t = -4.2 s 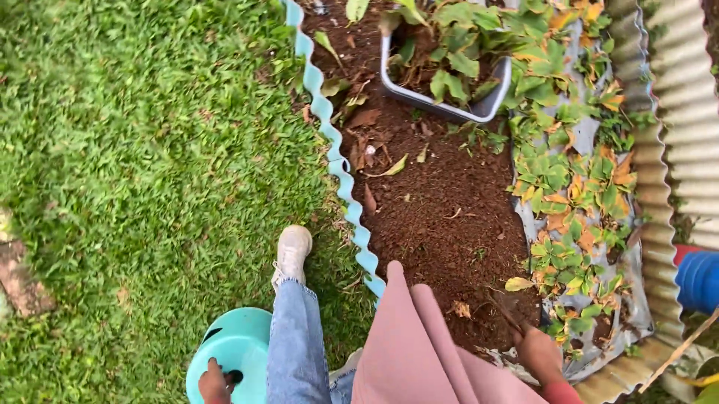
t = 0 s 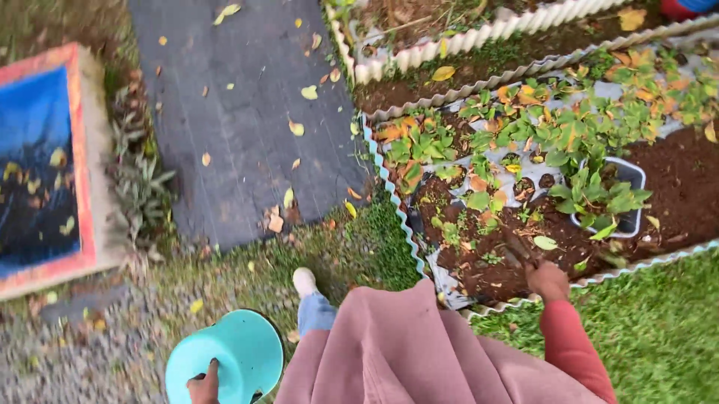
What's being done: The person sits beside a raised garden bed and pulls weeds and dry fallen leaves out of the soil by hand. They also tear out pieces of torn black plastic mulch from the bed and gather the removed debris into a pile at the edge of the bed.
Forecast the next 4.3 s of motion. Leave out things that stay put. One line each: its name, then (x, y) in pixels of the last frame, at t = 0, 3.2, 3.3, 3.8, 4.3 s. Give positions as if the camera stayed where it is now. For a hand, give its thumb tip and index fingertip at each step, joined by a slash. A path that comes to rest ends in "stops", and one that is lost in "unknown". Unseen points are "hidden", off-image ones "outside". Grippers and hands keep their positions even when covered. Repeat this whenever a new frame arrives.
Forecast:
turquoise plastic stool: (220, 361) (391, 69) (393, 68) stops
rusty trowel and thin stick: (517, 249) (350, 150) (353, 146) (353, 170) (362, 182)
left hand: (218, 351)/(200, 372) (371, 59)/(378, 64) (371, 50)/(376, 49) (350, 54)/(348, 54) (383, 49)/(383, 54)
right hand: (527, 266)/(539, 271) (370, 160)/(358, 164) (371, 155)/(359, 158) (352, 170)/(343, 170) (358, 181)/(354, 176)

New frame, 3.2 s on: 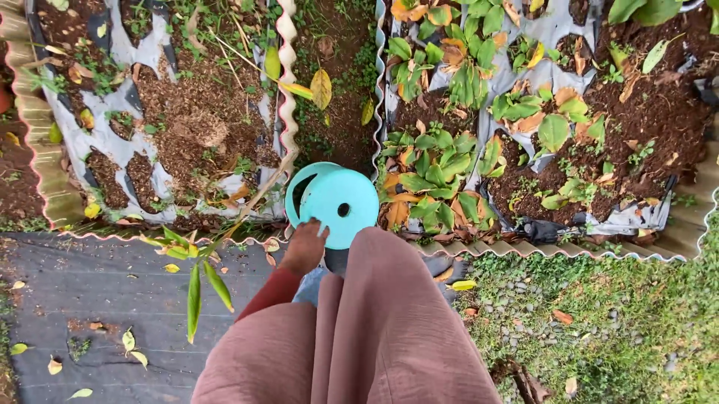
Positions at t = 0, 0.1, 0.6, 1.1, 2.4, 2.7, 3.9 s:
turquoise plastic stool: (337, 204) (336, 200) (336, 200) (328, 191) (329, 142) (330, 151) (327, 162)
rusty trowel and thin stick: (521, 379) (522, 378) (521, 355) (493, 302) (494, 298) (496, 287) (570, 382)
left hand: (320, 241)/(327, 228) (307, 240)/(302, 224) (290, 258)/(284, 254) (292, 200)/(294, 196) (303, 181)/(313, 172) (311, 185)/(316, 178) (191, 298)/(197, 289)
right hand: (566, 370)/(552, 378) (564, 372)/(550, 380) (529, 363)/(515, 369) (491, 307)/(479, 308) (493, 311)/(486, 314) (495, 300)/(488, 307) outside

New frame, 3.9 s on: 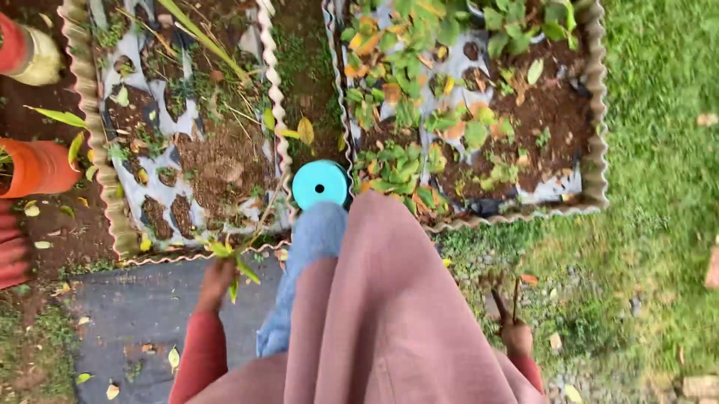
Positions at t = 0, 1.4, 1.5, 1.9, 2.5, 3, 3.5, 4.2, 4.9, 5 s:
rusty trowel and thin stick: (504, 301) (477, 174) (477, 181) (481, 181) (473, 178) (467, 176) (459, 182) (441, 173) (444, 174) (449, 170)
left hand: (233, 258)/(235, 257) (407, 138)/(418, 123) (408, 145)/(418, 130) (405, 163)/(411, 143) (395, 153)/(406, 135) (388, 145)/(399, 132) (378, 141)/(388, 128) (326, 76)/(324, 57) (364, 65)/(361, 56) (375, 68)/(374, 60)
right hand: (507, 316)/(504, 330) (462, 191)/(459, 197) (464, 197)/(462, 203) (477, 199)/(475, 202) (464, 194)/(464, 198) (463, 194)/(466, 198) (457, 197)/(460, 202) (436, 186)/(442, 186) (435, 191)/(442, 192) (440, 188)/(449, 190)

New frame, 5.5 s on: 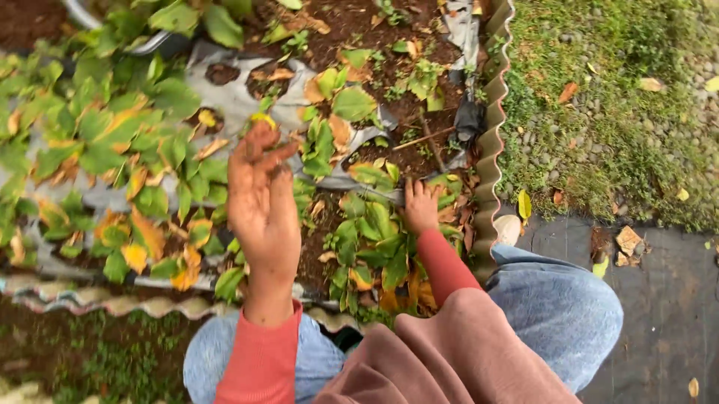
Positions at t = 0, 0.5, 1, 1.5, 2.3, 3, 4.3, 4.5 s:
torn black and silver plastic sheet: (467, 117) (467, 117) (467, 105) (457, 113) (347, 114) (293, 57) (323, 168) (332, 172)
left hand: (279, 169)/(257, 134) (255, 140)/(258, 131) (295, 134)/(299, 122) (305, 132)/(312, 123) (384, 181)/(357, 150) (281, 122)/(282, 125) (328, 185)/(317, 175) (333, 198)/(319, 171)
right hand: (400, 206)/(409, 178) (432, 149)/(429, 166) (454, 125)/(458, 124) (455, 133)/(469, 126) (374, 155)/(382, 146) (356, 7)/(362, 13) (348, 145)/(353, 142) (350, 146)/(362, 144)

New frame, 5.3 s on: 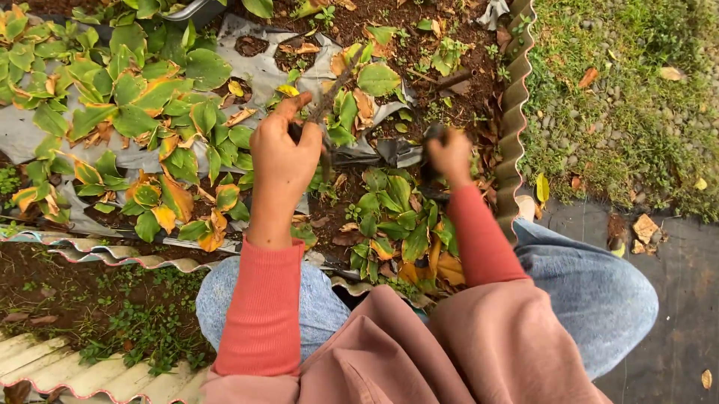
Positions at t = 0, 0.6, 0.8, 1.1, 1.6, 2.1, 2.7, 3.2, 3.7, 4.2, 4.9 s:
torn black and silver plastic sheet: (413, 151) (346, 168) (389, 147) (368, 162) (343, 204) (329, 140) (384, 200) (412, 162) (361, 157) (368, 157) (632, 127)
long dark wooden stick: (334, 90) (333, 112) (295, 84) (317, 80) (309, 67) (298, 60) (309, 64) (302, 59) (322, 65) (335, 75) (374, 81)
left hand: (307, 122)/(305, 94) (317, 129)/(315, 120) (276, 116)/(274, 96) (291, 112)/(291, 90) (283, 109)/(284, 87) (270, 113)/(267, 88) (276, 114)/(276, 90) (267, 111)/(265, 85) (289, 118)/(290, 93) (301, 116)/(303, 92) (356, 108)/(362, 90)
right hand: (435, 143)/(440, 135) (353, 129)/(349, 120) (429, 104)/(423, 105) (358, 135)/(376, 97) (338, 198)/(335, 182) (315, 114)/(301, 73) (394, 194)/(396, 196) (392, 134)/(405, 107) (349, 114)/(346, 107) (371, 112)/(372, 96) (704, 73)/(705, 71)

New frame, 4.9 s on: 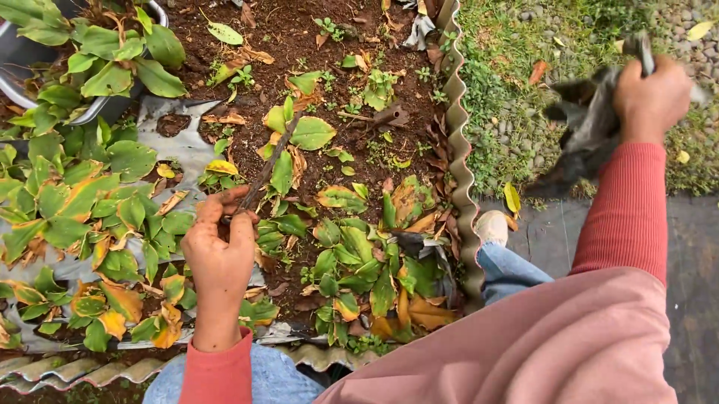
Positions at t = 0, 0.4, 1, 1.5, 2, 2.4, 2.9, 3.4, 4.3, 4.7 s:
torn black and silver plastic sheet: (586, 123) (546, 162) stops
long dark wooden stick: (270, 164) (290, 169) (329, 163) (378, 67) outside outside outside outside hidden hidden
long narrow black plastic strip: outside outside outside outside outside outside outside outside (329, 86) (357, 90)
left hand: (240, 213)/(243, 191) (267, 210)/(270, 191) (328, 209)/(325, 194) (311, 206)/(272, 185) (304, 195)/(266, 170) (306, 197)/(268, 174) (307, 199)/(270, 175) (309, 198)/(270, 176) (397, 159)/(384, 147) (428, 182)/(416, 170)
right hand: (639, 70)/(640, 66) (579, 135)/(608, 130) (340, 164)/(326, 161) (367, 88)/(376, 73) (402, 42)/(407, 16) (403, 9)/(409, 6) (413, 6)/outside outside (398, 151)/(393, 157) (431, 158)/(428, 165)

